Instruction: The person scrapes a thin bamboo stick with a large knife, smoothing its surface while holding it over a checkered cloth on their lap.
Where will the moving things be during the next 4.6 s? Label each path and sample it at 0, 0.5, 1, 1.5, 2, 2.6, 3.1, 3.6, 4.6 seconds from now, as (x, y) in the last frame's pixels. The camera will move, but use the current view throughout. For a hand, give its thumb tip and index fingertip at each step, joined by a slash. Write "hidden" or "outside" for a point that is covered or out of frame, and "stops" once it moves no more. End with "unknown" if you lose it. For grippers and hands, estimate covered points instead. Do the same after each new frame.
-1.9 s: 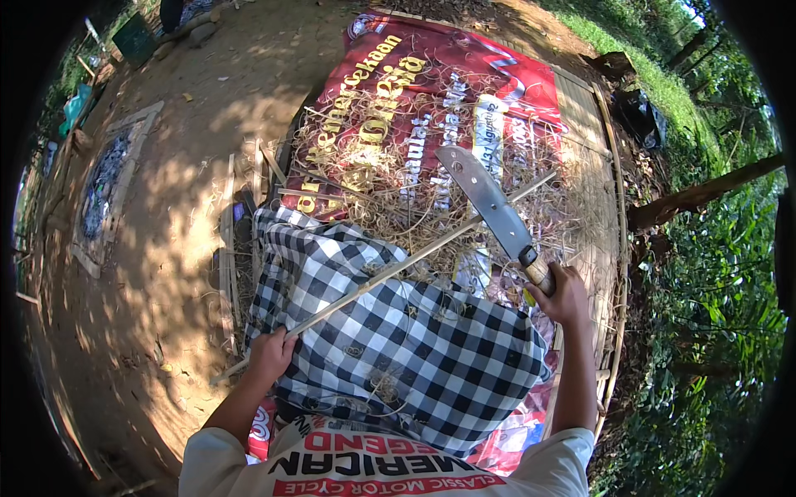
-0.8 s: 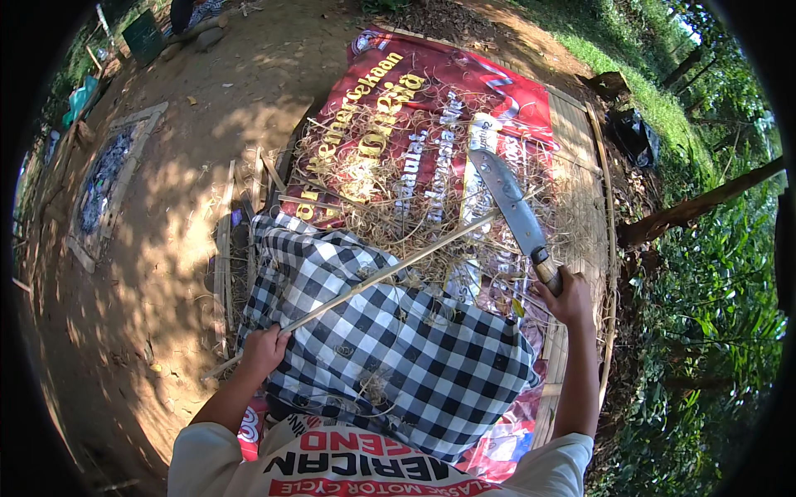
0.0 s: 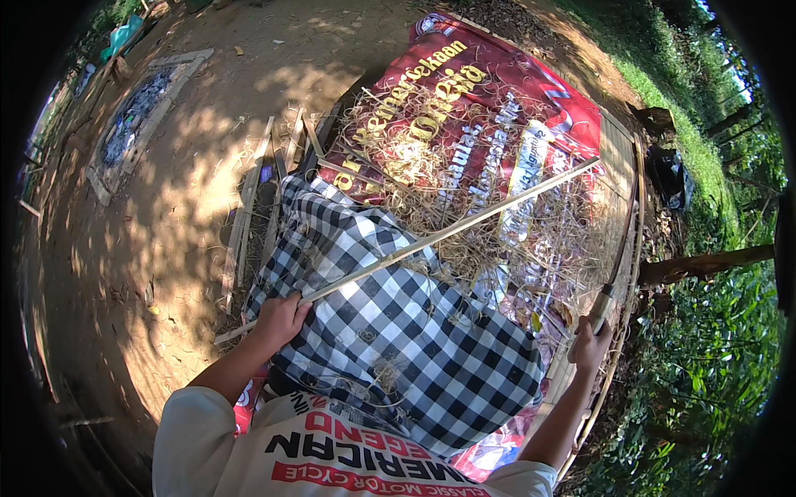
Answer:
large knife with wooden handle: (617, 263) (436, 235) (494, 244) (511, 279) (527, 310) (514, 321) (558, 291) (554, 284) (580, 273)
thin bamboo stick: (408, 251) (390, 258) (385, 272) (383, 273) (391, 108) outside (333, 181) (396, 288) (401, 304)
left hand: (308, 303)/(298, 303) (309, 311)/(297, 315) (313, 312)/(299, 317) (332, 295)/(317, 300) (317, 189)/(308, 215) outside (385, 180)/(425, 185) (420, 284)/(441, 269) (281, 315)/(273, 310)
right hand: (583, 317)/(584, 321) (471, 332)/(473, 314) (463, 320)/(475, 312) (462, 352)/(472, 339) (463, 381)/(474, 367) (446, 395)/(457, 384) (456, 395)/(503, 335) (462, 360)/(512, 302) (519, 318)/(541, 289)

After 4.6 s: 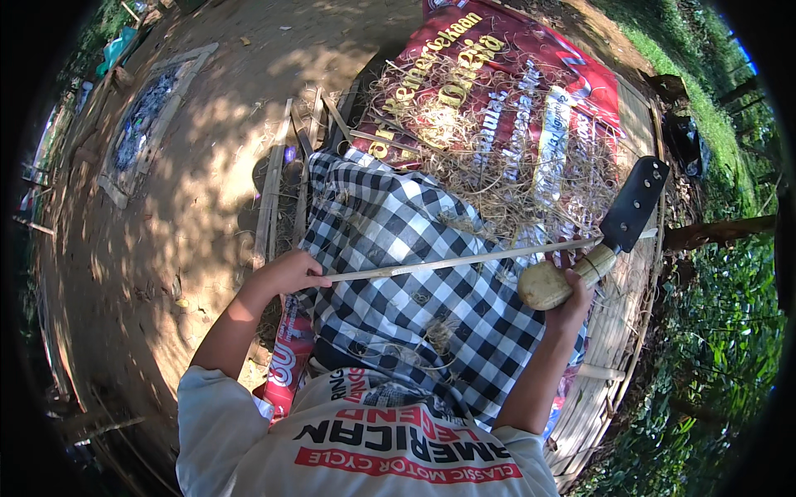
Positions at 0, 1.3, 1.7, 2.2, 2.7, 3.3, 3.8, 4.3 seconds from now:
large knife with wooden handle: (621, 227) (408, 247) (425, 248) (501, 204) (424, 202) (416, 228) (439, 232) (448, 236)
thin bamboo stick: (454, 262) (429, 213) (434, 212) (436, 208) (448, 189) (444, 206) stops
left hand: (328, 285)/(319, 281) (356, 287)/(347, 297) stops
right hand: (568, 272)/(584, 245) (457, 284)/(474, 256) (475, 279)/(497, 255) (532, 254)/(554, 243) (461, 254)/(486, 239) (466, 255)/(494, 232) (487, 255)/(514, 235) (497, 258)/(523, 237)

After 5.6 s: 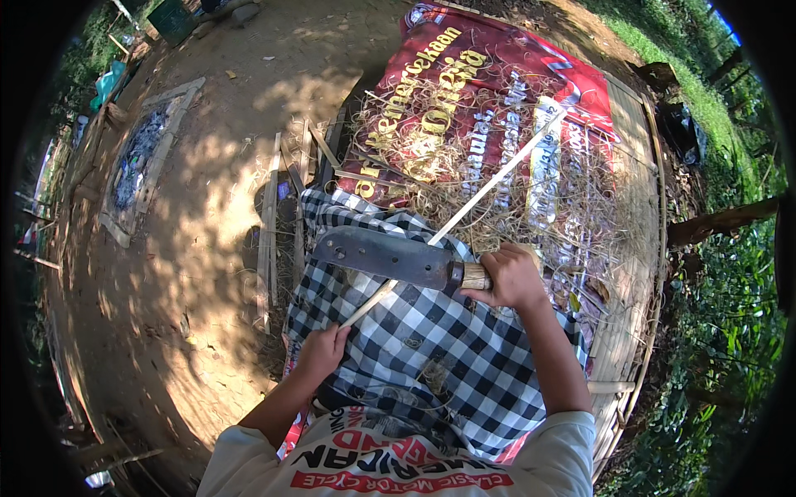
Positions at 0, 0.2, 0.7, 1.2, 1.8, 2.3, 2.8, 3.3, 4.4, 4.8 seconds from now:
large knife with wooden handle: (417, 263) (536, 176) (410, 238) (537, 216) (556, 229) (554, 235) (547, 241) (563, 232) (512, 244) (456, 268)
thin bamboo stick: (438, 236) (401, 281) (441, 239) (441, 269) (446, 264) (445, 260) (440, 264) (447, 262) (443, 259) (426, 274)
right hand: (465, 289)/(492, 267) (547, 237)/(570, 237) (468, 297)/(476, 276) (529, 285)/(539, 277) (529, 300)/(537, 298) (537, 308)/(545, 302) (542, 311)/(548, 303) (539, 305)/(546, 296) (513, 320)/(519, 311) (478, 332)/(487, 322)

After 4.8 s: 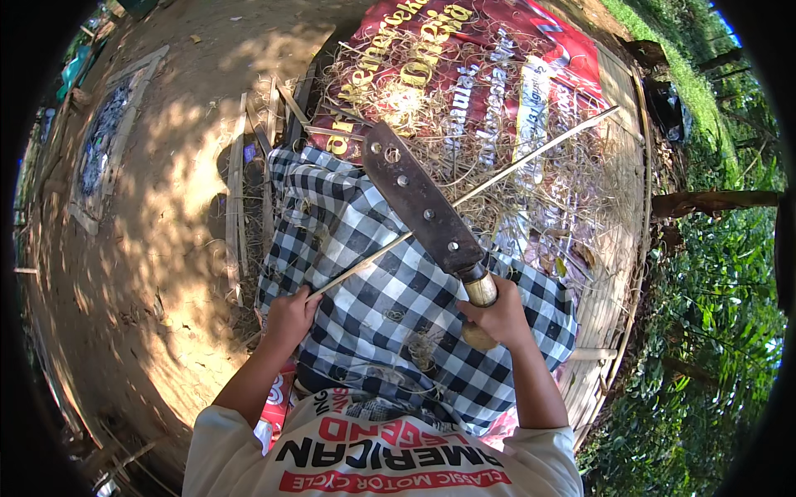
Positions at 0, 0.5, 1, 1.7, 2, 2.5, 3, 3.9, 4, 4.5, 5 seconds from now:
large knife with wooden handle: (440, 230) (467, 207) (486, 202) (425, 238) (458, 228) (452, 233) (437, 239) (443, 244) (388, 274) (455, 233) (485, 208)
thin bamboo stick: (405, 236) (424, 225) (427, 226) (446, 212) (424, 226) (417, 228) (404, 233) (405, 230) (418, 220) stops
right hand: (465, 300)/(475, 288) (465, 289)/(471, 280) (472, 286)/(481, 279) (445, 316)/(452, 303) (452, 314)/(457, 302) (445, 318)/(452, 307) (441, 322)/(445, 308) (443, 328)/(447, 315) (425, 340)/(428, 323) (458, 306)/(468, 298) (474, 285)/(482, 276)

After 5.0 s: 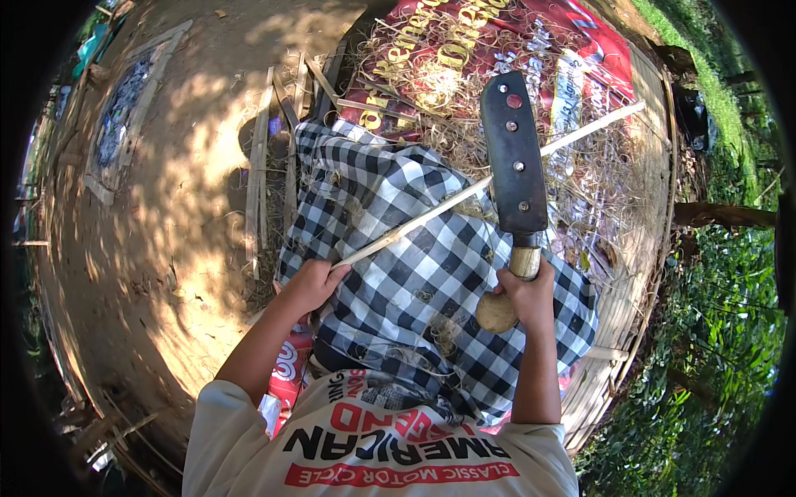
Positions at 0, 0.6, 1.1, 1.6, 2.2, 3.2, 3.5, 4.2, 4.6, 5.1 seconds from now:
large knife with wooden handle: (520, 194) (553, 184) (513, 195) (498, 194) (494, 191) (433, 228) (454, 225) (492, 215) (414, 248) (505, 230)
thin bamboo stick: (450, 203) (452, 203) (449, 201) (448, 202) (448, 202) (453, 198) (472, 187) (446, 199) (445, 199) (426, 215)
left hand: (349, 267)/(331, 279) (349, 266)/(332, 276) (347, 267)/(330, 279) (346, 266)/(331, 276) (348, 266)/(335, 275) (349, 271)/(335, 281) (352, 268)/(339, 278) (352, 267)/(336, 279) (350, 268)/(333, 280) (340, 266)/(322, 265)
right hand: (504, 271)/(512, 262) (526, 262)/(533, 253) (514, 273)/(521, 262) (512, 273)/(518, 257) (491, 277)/(497, 262) (459, 304)/(466, 284) (460, 304)/(466, 282) (482, 298)/(491, 280) (450, 319)/(452, 298) (483, 295)/(495, 287)

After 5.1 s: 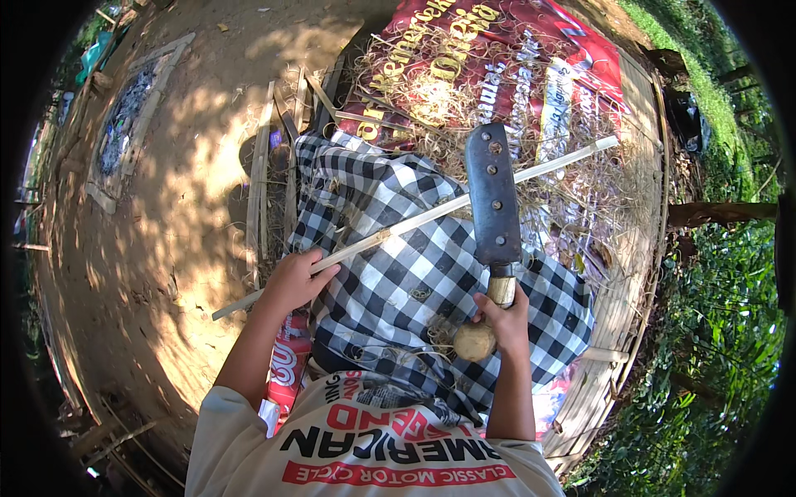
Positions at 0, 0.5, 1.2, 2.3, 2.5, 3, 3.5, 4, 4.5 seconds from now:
large knife with wooden handle: (496, 231) (543, 204) (461, 225) (511, 210) (511, 221) (507, 221) (489, 228) (452, 240) (483, 237)
thin bamboo stick: (420, 220) (437, 229) (436, 236) (449, 217) (448, 218) (445, 217) (449, 216) (460, 209) (441, 217)
left hand: (338, 270)/(320, 269) (344, 278)/(330, 277) (343, 271)/(328, 282) stops
right hand: (477, 295)/(489, 287) (520, 267)/(530, 260) (479, 293)/(485, 281) (500, 285)/(510, 272) (493, 290)/(503, 278) (499, 295)/(507, 278) (476, 305)/(485, 288) (473, 312)/(477, 292) (469, 313)/(475, 296)

